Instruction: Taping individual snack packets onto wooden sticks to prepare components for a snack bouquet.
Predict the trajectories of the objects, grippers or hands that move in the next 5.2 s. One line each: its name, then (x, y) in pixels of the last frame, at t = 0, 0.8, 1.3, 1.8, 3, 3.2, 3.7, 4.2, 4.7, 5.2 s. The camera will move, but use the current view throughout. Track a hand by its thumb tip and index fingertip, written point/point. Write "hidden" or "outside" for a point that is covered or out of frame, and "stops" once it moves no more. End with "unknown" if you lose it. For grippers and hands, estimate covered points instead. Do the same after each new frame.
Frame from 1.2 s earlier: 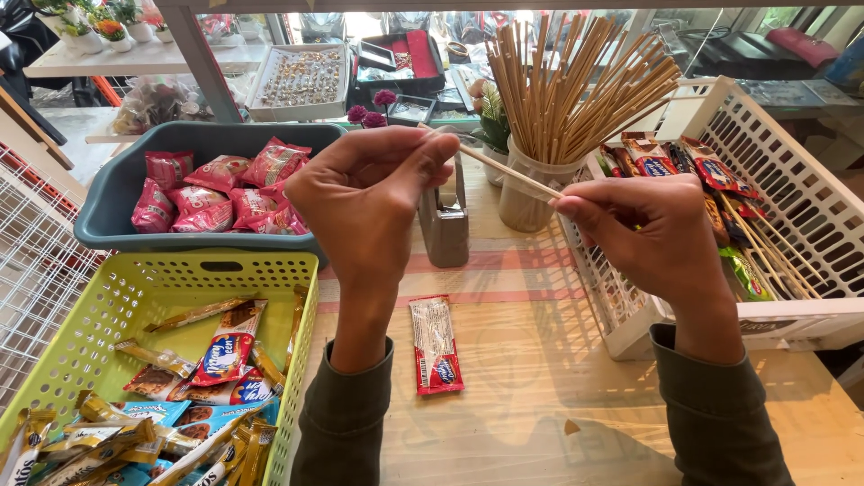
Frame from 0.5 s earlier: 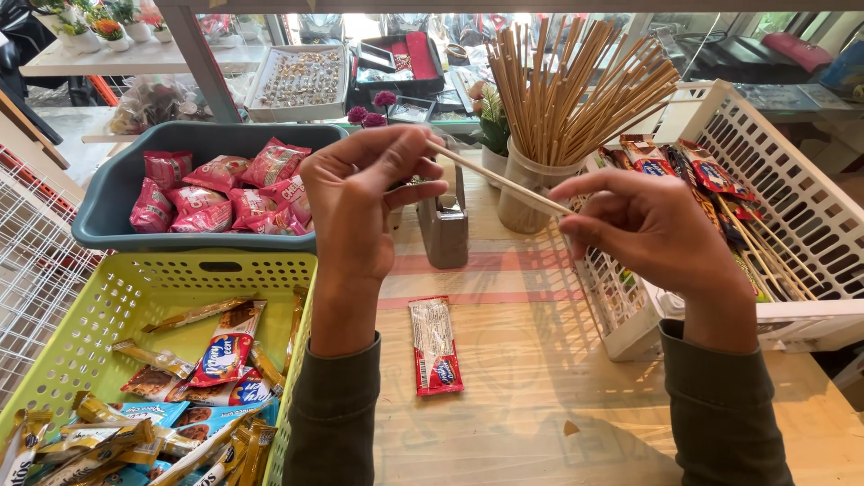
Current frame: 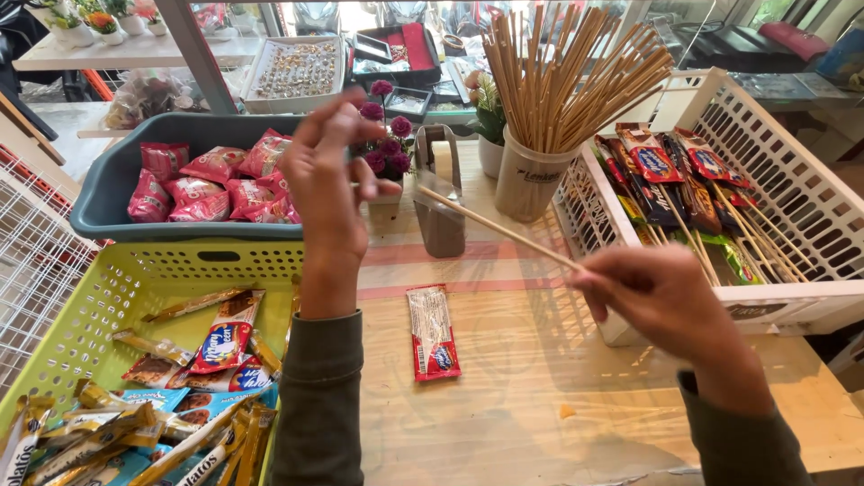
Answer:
wooden stick: (513, 236) (556, 280) (508, 325) (502, 314) (524, 337) (518, 334) (503, 325) (497, 325) (576, 315) (568, 285)
red and white snack packet: (432, 332) (442, 269) (477, 266) (462, 265) (426, 276) (429, 276) (454, 273) (446, 274) (553, 236) (576, 178)
left hand: (352, 118)/(365, 105) (454, 261)/(448, 263) (407, 255)/(470, 230) (398, 267)/(483, 235) (381, 264)/(434, 230) (378, 261)/(432, 231) (395, 270)/(458, 233) (441, 254)/(474, 234) (560, 212)/(589, 181) (566, 214)/(544, 155)
right hand: (580, 283)/(574, 284) (604, 349)/(587, 342) (538, 366)/(533, 345) (533, 362)/(528, 340) (544, 380)/(536, 366) (541, 374)/(538, 355) (530, 368)/(527, 346) (529, 369)/(522, 350) (583, 278)/(571, 227) (578, 211)/(561, 192)

